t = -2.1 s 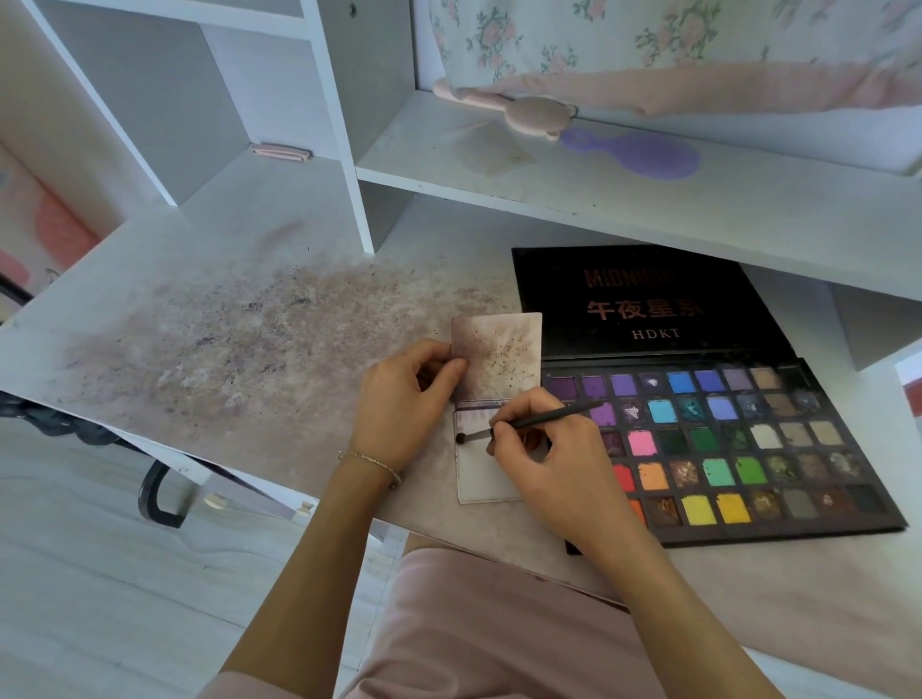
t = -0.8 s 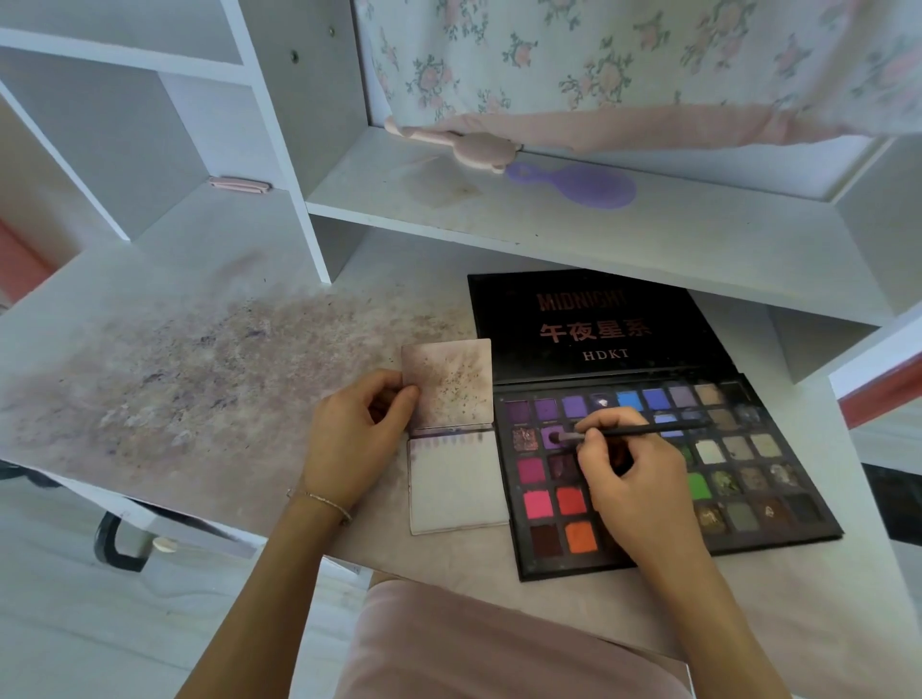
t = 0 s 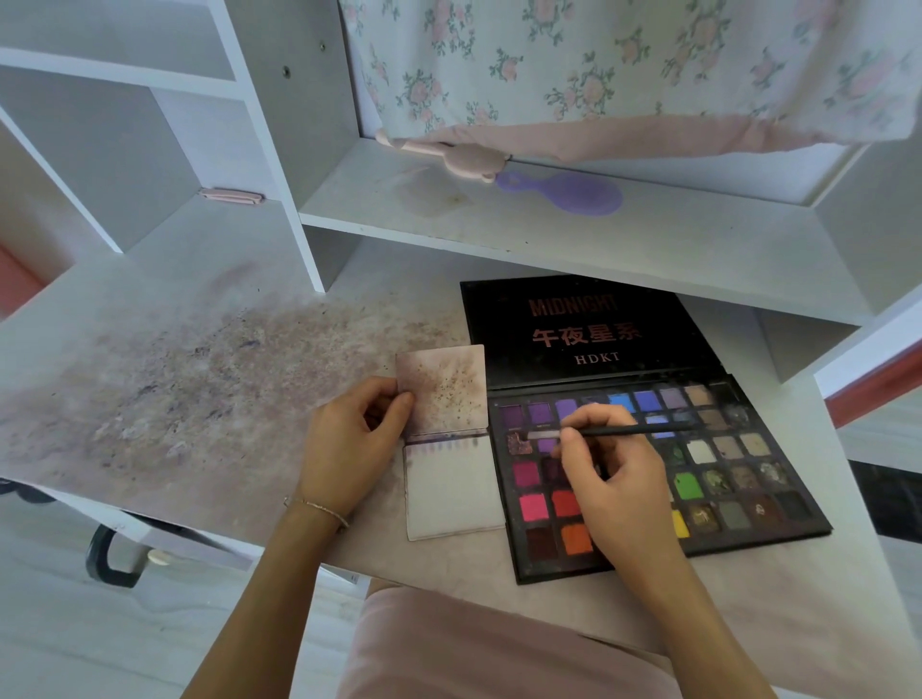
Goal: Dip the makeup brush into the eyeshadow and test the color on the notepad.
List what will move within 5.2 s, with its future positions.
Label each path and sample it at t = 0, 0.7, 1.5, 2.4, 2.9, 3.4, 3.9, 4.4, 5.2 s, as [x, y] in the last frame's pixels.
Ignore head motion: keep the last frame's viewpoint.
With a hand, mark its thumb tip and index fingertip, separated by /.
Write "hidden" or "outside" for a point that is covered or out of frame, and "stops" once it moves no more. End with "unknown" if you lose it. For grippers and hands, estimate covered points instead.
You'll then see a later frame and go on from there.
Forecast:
black makeup brush: [606, 431] [485, 451] [484, 450] [482, 450] [544, 432] [691, 426] [649, 431] [647, 435] [629, 441]
right hand: [558, 428]/[554, 430] [450, 453]/[440, 455] [448, 455]/[442, 457] [447, 452]/[440, 454] [508, 426]/[490, 412] [640, 419]/[628, 416] [605, 433]/[593, 436] [607, 429]/[590, 432] [584, 438]/[572, 443]

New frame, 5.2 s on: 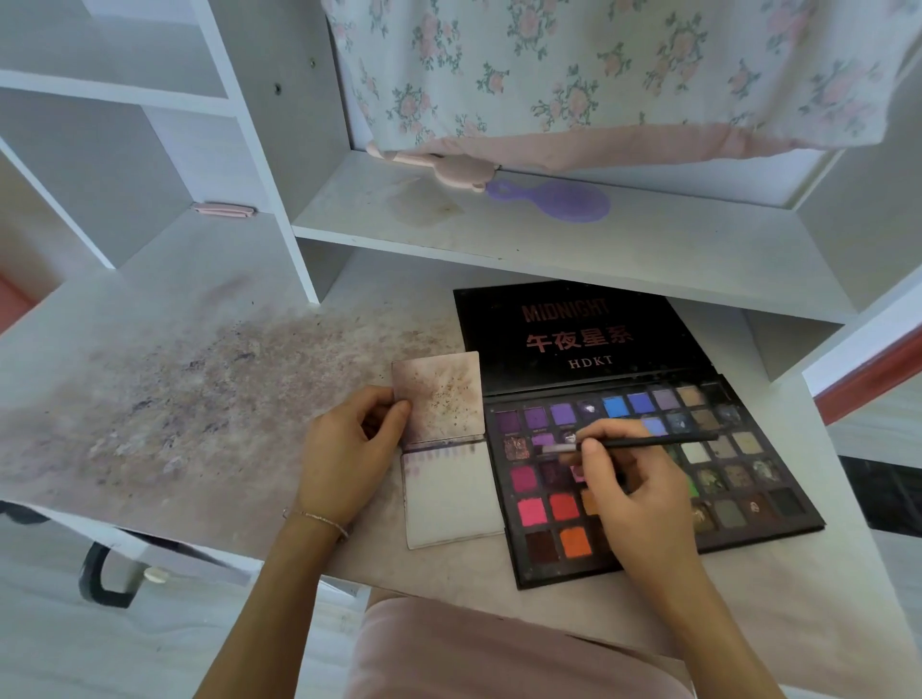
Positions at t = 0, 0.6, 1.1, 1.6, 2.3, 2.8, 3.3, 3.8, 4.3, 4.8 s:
black makeup brush: [624, 442] [492, 458] [488, 462] [488, 460] [487, 458] [560, 441] [697, 454] [676, 463] [676, 458] [599, 437]
right hand: [579, 441]/[568, 446] [455, 459]/[446, 456] [456, 466]/[446, 467] [454, 465]/[446, 464] [453, 461]/[447, 462] [520, 436]/[499, 429] [652, 436]/[648, 426] [631, 452]/[621, 448] [633, 448]/[623, 443] [558, 437]/[548, 437]

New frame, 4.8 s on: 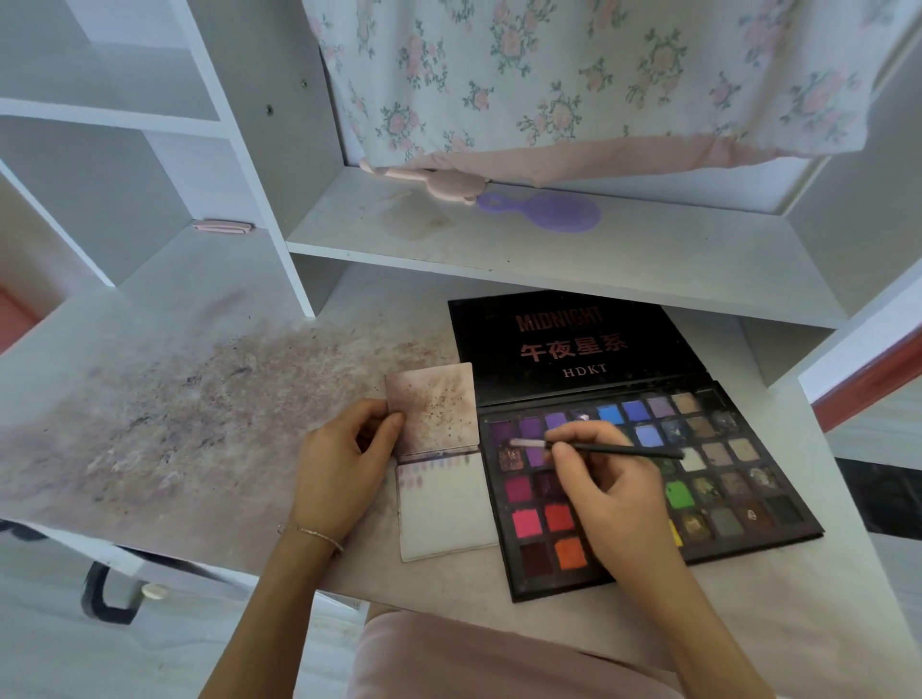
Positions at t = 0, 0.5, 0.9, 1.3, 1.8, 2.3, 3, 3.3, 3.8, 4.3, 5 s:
black makeup brush: [591, 447] [495, 448] [491, 452] [491, 452] [491, 452] [494, 451] [729, 433] [698, 425] [696, 428] [707, 429] [512, 446]
right hand: [550, 447]/[540, 447] [469, 451]/[460, 457] [464, 457]/[457, 462] [463, 456]/[456, 463] [463, 456]/[456, 464] [467, 455]/[455, 463] [682, 420]/[675, 413] [661, 422]/[649, 421] [656, 427]/[645, 429] [665, 423]/[655, 426] [478, 450]/[468, 453]

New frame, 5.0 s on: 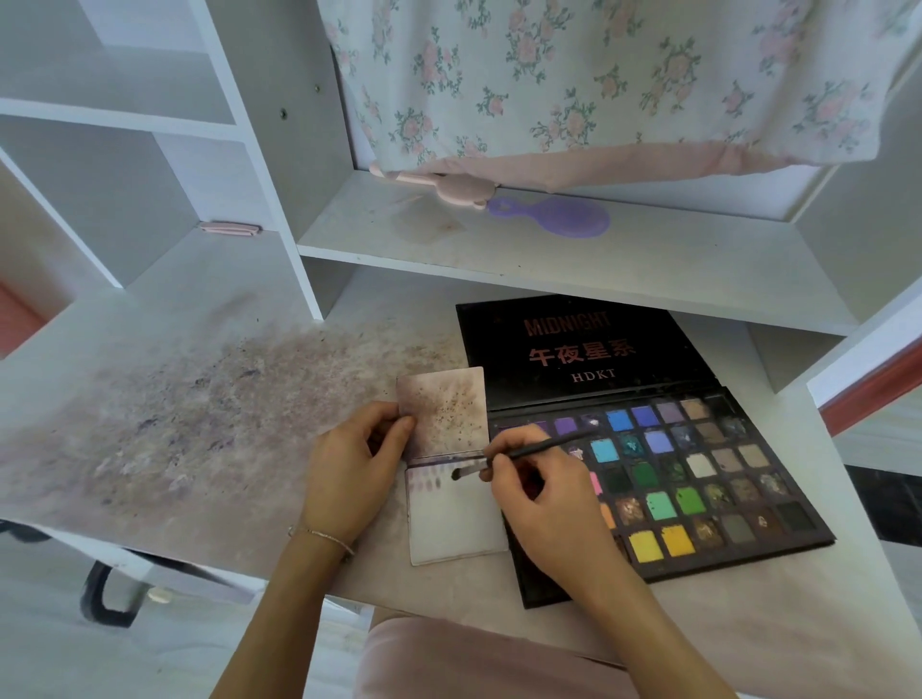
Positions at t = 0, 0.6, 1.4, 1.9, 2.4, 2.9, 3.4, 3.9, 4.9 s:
black makeup brush: [524, 451] [508, 456] [507, 455] [525, 447] [698, 464] [740, 470] [741, 473] [709, 469] [520, 471]
right hand: [490, 455]/[480, 458] [473, 465]/[467, 469] [473, 462]/[466, 467] [490, 451]/[479, 454] [646, 453]/[635, 443] [695, 451]/[693, 446] [694, 454]/[691, 449] [657, 447]/[652, 450] [482, 470]/[482, 476]

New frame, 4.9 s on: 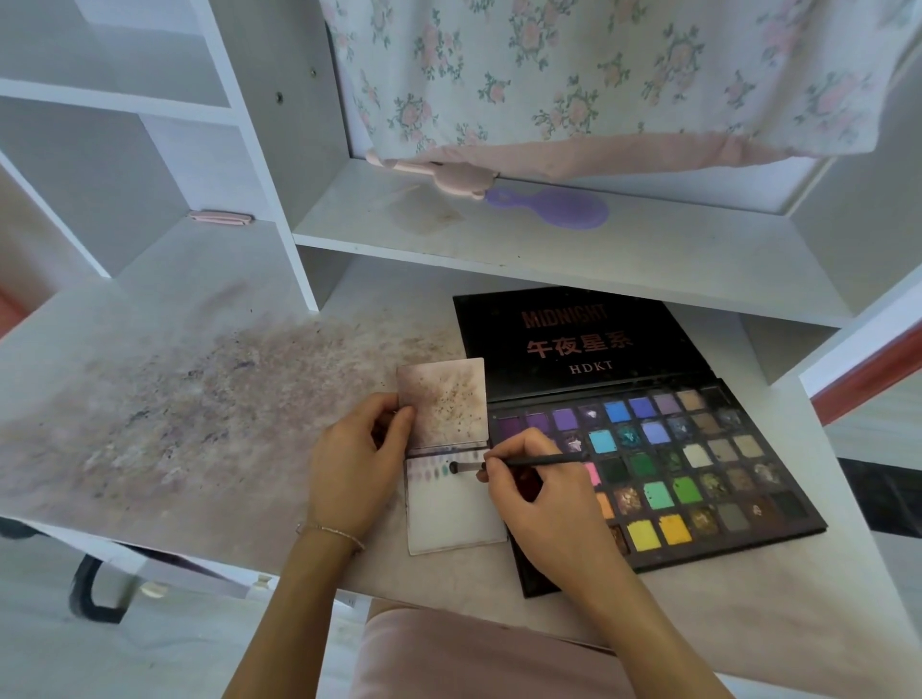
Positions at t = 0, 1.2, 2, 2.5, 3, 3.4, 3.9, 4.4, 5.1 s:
black makeup brush: [520, 461] [520, 463] [772, 477] [764, 443] [755, 442] [764, 444] [550, 458] [523, 459] [522, 459]
right hand: [482, 461]/[483, 466] [483, 461]/[483, 467] [712, 449]/[707, 440] [721, 433]/[713, 426] [712, 432]/[704, 428] [723, 432]/[713, 431] [504, 454]/[496, 463] [483, 457]/[471, 460] [482, 458]/[473, 462]

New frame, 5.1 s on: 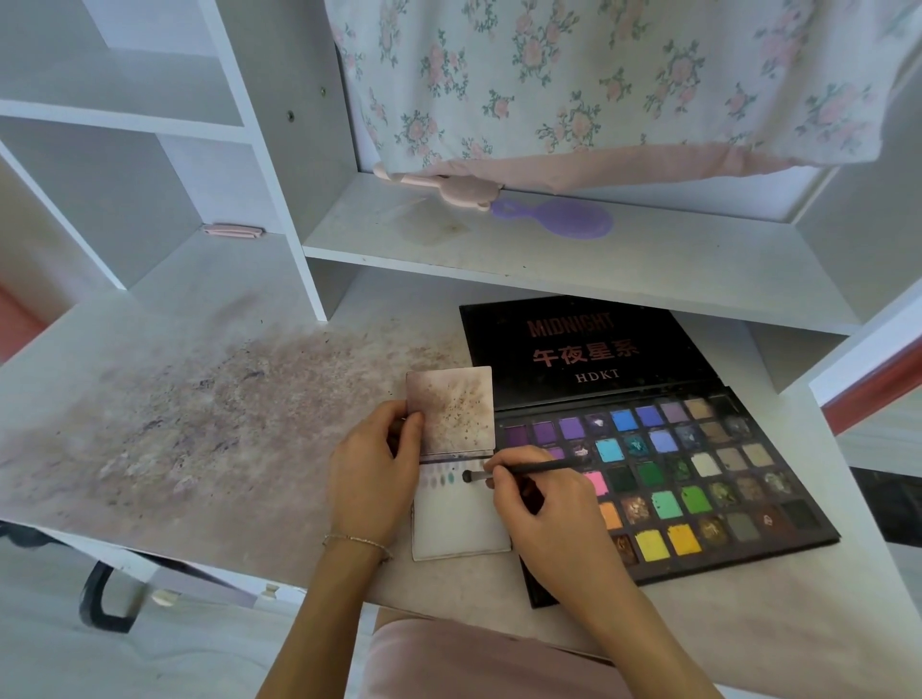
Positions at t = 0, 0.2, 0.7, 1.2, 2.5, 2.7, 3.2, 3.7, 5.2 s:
black makeup brush: [529, 468] [528, 468] [547, 465] [737, 466] [800, 445] [782, 441] [556, 458] [541, 465] [538, 466]
right hand: [489, 467]/[480, 471] [489, 465]/[478, 467] [506, 462]/[493, 469] [683, 449]/[674, 444] [759, 431]/[747, 430] [725, 424]/[720, 421] [513, 458]/[511, 466] [502, 463]/[501, 472] [502, 464]/[504, 475]

